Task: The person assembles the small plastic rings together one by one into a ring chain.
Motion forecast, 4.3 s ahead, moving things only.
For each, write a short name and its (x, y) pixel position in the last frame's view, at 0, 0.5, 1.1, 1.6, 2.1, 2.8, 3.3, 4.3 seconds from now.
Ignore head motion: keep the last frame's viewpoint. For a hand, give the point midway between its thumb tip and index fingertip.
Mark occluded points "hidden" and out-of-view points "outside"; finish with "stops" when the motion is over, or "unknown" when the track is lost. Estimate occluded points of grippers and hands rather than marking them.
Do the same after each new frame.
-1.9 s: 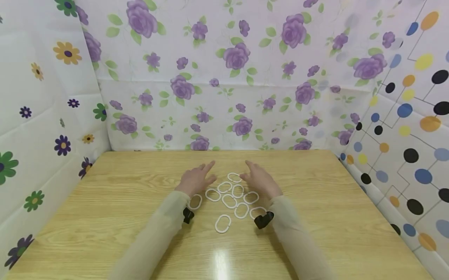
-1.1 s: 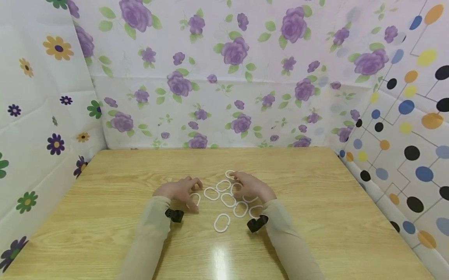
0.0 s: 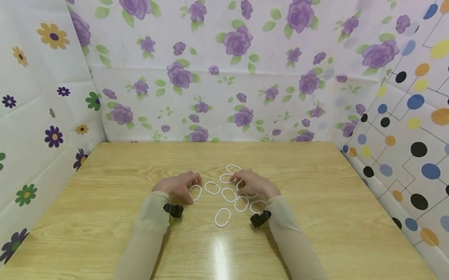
white plastic ring: (194, 193) (198, 192) (204, 186) (206, 177) (211, 179) (217, 179) (219, 180) (215, 176)
white plastic ring: (241, 186) (243, 182) (242, 176) (240, 173) (234, 173) (227, 173) (226, 175) (229, 179)
left hand: (194, 193) (198, 193) (200, 182) (201, 174) (206, 174) (212, 176) (214, 177) (210, 172)
right hand: (231, 186) (236, 179) (239, 174) (237, 170) (232, 170) (226, 170) (225, 171) (226, 177)

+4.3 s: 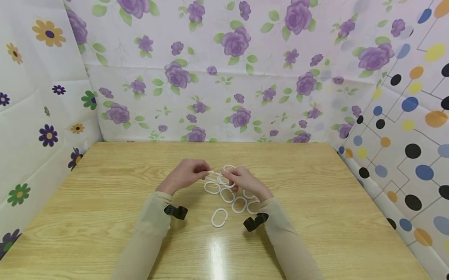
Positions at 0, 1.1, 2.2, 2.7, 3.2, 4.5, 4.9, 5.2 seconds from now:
white plastic ring: (213, 177) (212, 184) (218, 179) (215, 178) (216, 180) (215, 186) stops
white plastic ring: (226, 180) (225, 175) (217, 167) (217, 168) (216, 169) (218, 175) stops
white plastic ring: (227, 195) (227, 195) (227, 195) (228, 194) (233, 185) (234, 174) (232, 176) (232, 177)
right hand: (223, 177) (225, 169) (221, 194) (222, 197) (226, 188) (232, 164) (230, 166) (229, 168)

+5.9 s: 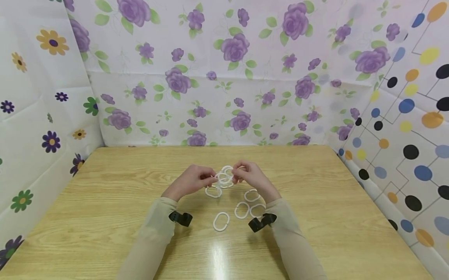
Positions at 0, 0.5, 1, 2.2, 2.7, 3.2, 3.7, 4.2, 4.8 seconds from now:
white plastic ring: (218, 191) (220, 192) (214, 192) (202, 193) (206, 194) (210, 195) (213, 191) stops
white plastic ring: (222, 179) (222, 179) (217, 181) (202, 179) (205, 181) (210, 183) stops
white plastic ring: (227, 173) (225, 170) (219, 171) (205, 166) (209, 170) (215, 173) stops
white plastic ring: (213, 191) (213, 191) (213, 191) (216, 191) (221, 184) (222, 173) (223, 163) (217, 158) (213, 163)
left hand: (215, 179) (216, 176) (212, 172) (197, 167) (202, 171) (208, 172) stops
right hand: (230, 170) (229, 172) (223, 176) (211, 192) (217, 184) (218, 171) (225, 162) (221, 157) (216, 163)

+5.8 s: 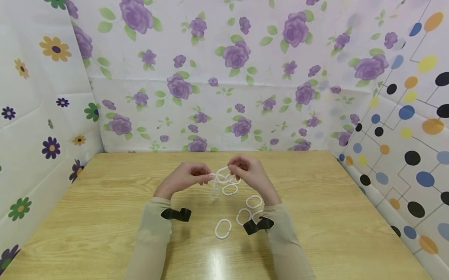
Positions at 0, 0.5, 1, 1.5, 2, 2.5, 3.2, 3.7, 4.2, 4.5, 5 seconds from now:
white plastic ring: (214, 194) (218, 202) (210, 208) (215, 202) stops
white plastic ring: (214, 185) (219, 197) (215, 202) (219, 195) (216, 195) (219, 196) stops
white plastic ring: (219, 178) (219, 186) (217, 193) (219, 183) (216, 186) (220, 190) stops
white plastic ring: (224, 173) (223, 176) (221, 179) (216, 171) (216, 173) (218, 178) (219, 178) (222, 181) stops
white plastic ring: (229, 190) (229, 190) (229, 190) (229, 190) (229, 192) (231, 190) (234, 179) (232, 178) (233, 178) (230, 179) (233, 177)
left hand: (210, 177) (212, 174) (214, 179) (212, 176) (212, 178) (212, 181) (214, 181) (217, 182) (217, 184) stops
right hand: (226, 165) (222, 166) (218, 167) (225, 185) (227, 191) (227, 191) (234, 175) (234, 175) (234, 175) (231, 174) (231, 167)

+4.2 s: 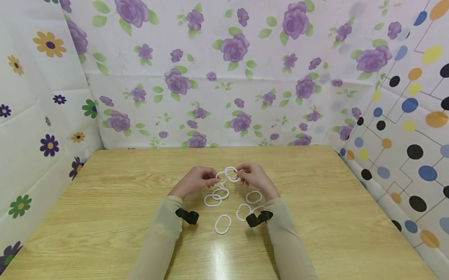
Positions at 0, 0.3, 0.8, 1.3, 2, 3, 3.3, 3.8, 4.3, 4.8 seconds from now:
white plastic ring: (222, 178) (223, 178) (223, 180) (224, 184) (222, 188) stops
white plastic ring: (232, 174) (229, 175) (232, 173) (232, 172) (226, 180) stops
white plastic ring: (234, 174) (234, 174) (234, 174) (234, 174) (234, 174) (237, 181) (235, 181) (238, 184) (237, 185) (234, 187)
right hand: (233, 171) (230, 171) (230, 163) (226, 165) (226, 164) (237, 186) (235, 182) (238, 177) (235, 177) (232, 179)

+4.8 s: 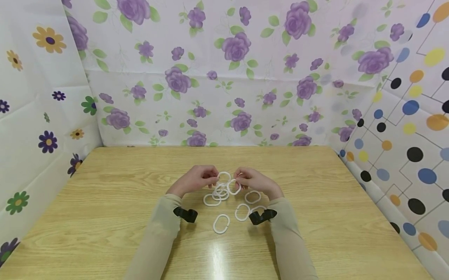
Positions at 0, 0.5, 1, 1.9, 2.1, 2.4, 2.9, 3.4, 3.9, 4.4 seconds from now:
white plastic ring: (234, 187) (232, 187) (233, 185) (229, 177) (230, 177) (229, 178) (227, 178) stops
right hand: (232, 179) (230, 179) (232, 177) (231, 169) (231, 169) (231, 169) (229, 172) (232, 172) (244, 182) (253, 192)

